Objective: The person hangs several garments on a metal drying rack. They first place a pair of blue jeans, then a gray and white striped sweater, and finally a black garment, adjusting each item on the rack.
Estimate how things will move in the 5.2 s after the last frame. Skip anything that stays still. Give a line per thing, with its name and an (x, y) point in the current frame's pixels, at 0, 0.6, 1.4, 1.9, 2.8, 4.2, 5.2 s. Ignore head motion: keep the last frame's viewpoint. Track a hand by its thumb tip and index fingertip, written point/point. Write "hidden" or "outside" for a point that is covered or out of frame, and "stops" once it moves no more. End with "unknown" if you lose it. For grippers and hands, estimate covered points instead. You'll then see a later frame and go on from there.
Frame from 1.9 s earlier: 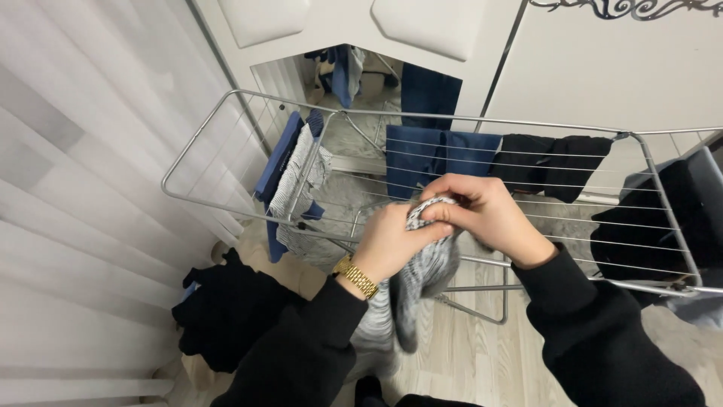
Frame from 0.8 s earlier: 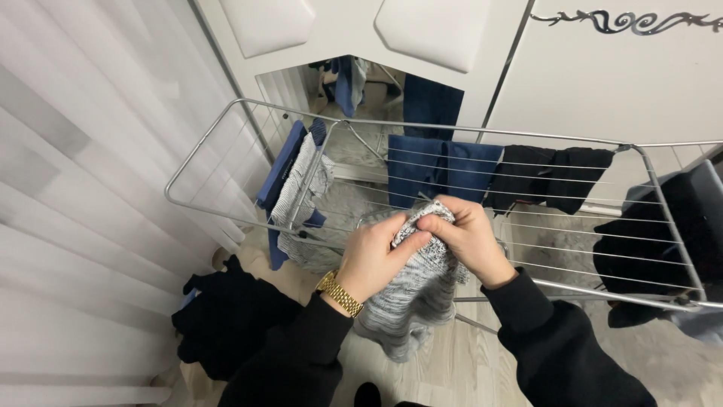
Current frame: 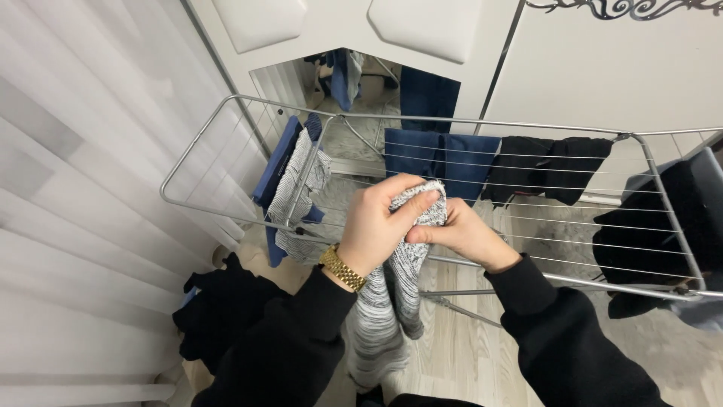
gray and white striped sweater: (386, 288) (369, 249) (363, 256) (352, 270) (390, 257) (446, 166) (445, 198)
left hand: (433, 190)/(428, 184) (380, 148)/(387, 149) (298, 141)/(309, 144) (254, 194)/(257, 200) (264, 210)/(267, 214) (365, 104)/(357, 88) (382, 150)/(374, 154)
right hand: (406, 242)/(406, 228) (389, 265)/(392, 258) (480, 276)/(480, 267) (513, 266)/(517, 266) (543, 228)/(538, 238) (569, 136)/(590, 117) (515, 177)/(527, 165)

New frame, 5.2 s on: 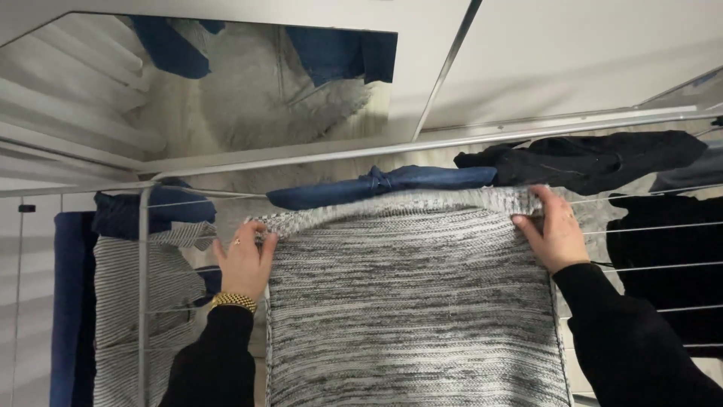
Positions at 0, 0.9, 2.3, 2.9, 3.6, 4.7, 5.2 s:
gray and white striped sweater: (409, 311) (410, 320) (408, 343) (418, 374) (419, 361) (415, 328) (411, 317)
left hand: (274, 233)/(264, 233) (279, 238)/(269, 224) outside/(269, 403) outside (231, 390)/(224, 356) (241, 349)/(237, 321) (257, 332)/(248, 304)
right hand: (515, 220)/(534, 191) (511, 221)/(520, 201) outside/(570, 379) (591, 382)/(582, 372) (637, 321)/(617, 308) (602, 278)/(595, 273) (570, 268)/(568, 271)

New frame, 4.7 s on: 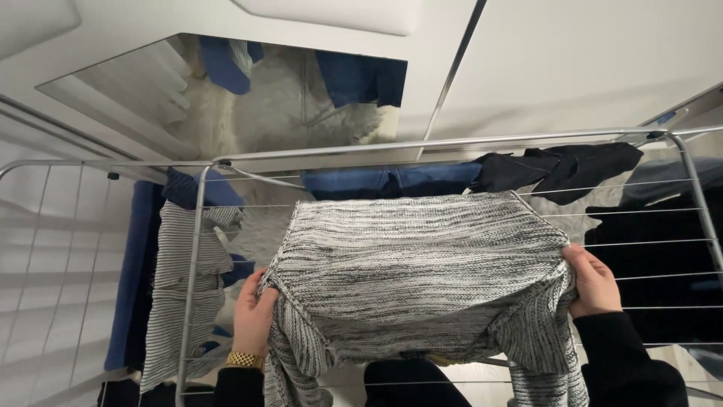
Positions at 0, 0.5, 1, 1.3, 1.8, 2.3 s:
gray and white striped sweater: (416, 280) (413, 279) (408, 276) (396, 257) (389, 261) (383, 260)
left hand: (276, 289)/(273, 270) (287, 281)/(279, 263) (280, 264)/(272, 257) (255, 233)/(238, 229) (270, 296)/(255, 282) (275, 360)/(263, 352)
right hand: (566, 247)/(561, 245) (543, 246)/(542, 249) (538, 244)/(534, 242) (526, 213)/(526, 212) (516, 265)/(513, 266) (543, 334)/(548, 325)

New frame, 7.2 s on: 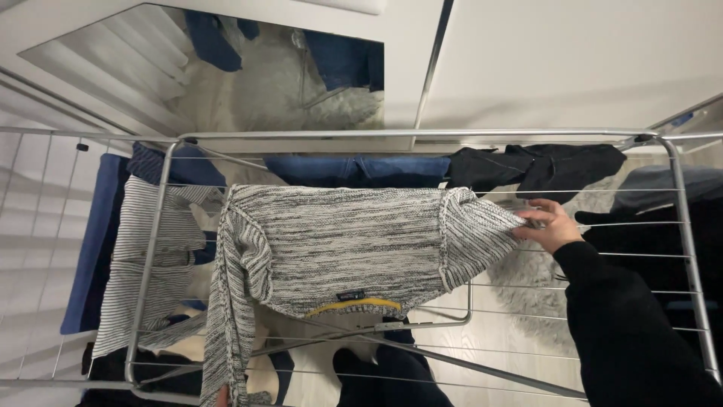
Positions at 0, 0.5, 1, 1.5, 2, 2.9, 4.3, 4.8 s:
gray and white striped sweater: (352, 246) (377, 233) (373, 233) (366, 237) (354, 232) (355, 234) (363, 233) (364, 232)
right hand: (512, 234)/(518, 215) (540, 216)/(550, 195) (532, 230)/(545, 212) (519, 301)/(524, 283) (464, 250)/(471, 220) (445, 245)/(460, 219) stops

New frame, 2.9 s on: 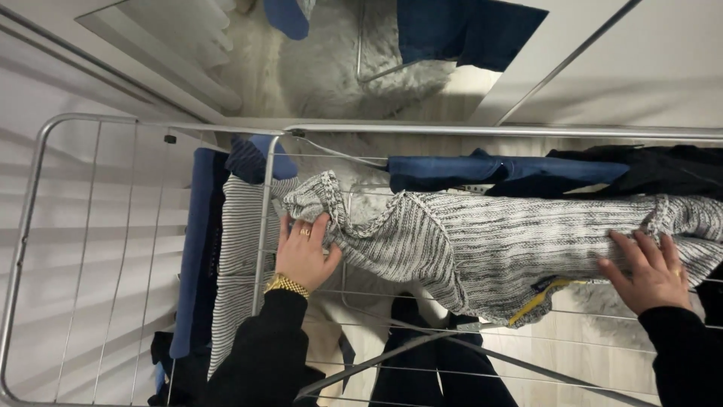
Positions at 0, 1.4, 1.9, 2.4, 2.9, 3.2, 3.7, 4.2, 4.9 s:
gray and white striped sweater: (497, 249) (507, 249) (504, 246) (512, 240) (521, 235) (516, 237) (518, 233) (519, 206) (529, 203)
left hand: (335, 245)/(326, 217) (341, 221)/(326, 222) (343, 215)/(335, 222) (381, 251)/(382, 224) (451, 227)/(439, 219) (453, 216)/(430, 225) (452, 203)/(425, 224) (430, 210)/(418, 211) (410, 178)/(406, 185)
right hand: (598, 263)/(614, 232) (601, 265)/(613, 232) (600, 264)/(610, 235) (599, 255)/(604, 232) (591, 230)/(590, 231) (579, 219)/(586, 238) (568, 218)/(583, 236) (569, 230)/(573, 228) (659, 192)/(654, 192)

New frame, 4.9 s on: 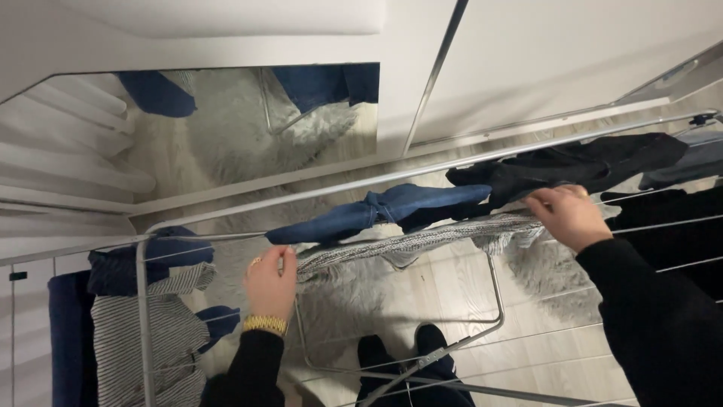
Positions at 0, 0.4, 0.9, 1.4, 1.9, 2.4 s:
gray and white striped sweater: (416, 242) (419, 245) (419, 244) (410, 258) (404, 243) (405, 245)
left hand: (289, 251)/(292, 255) (304, 255)/(294, 281) (272, 285)/(266, 282) (266, 299)/(259, 299) (275, 294)/(272, 290) (281, 287)/(275, 286)
right hand: (530, 202)/(530, 200) (539, 206)/(544, 215) (567, 215)/(568, 218) (558, 239)/(564, 233) (538, 235)/(542, 229) (530, 230)/(541, 226)

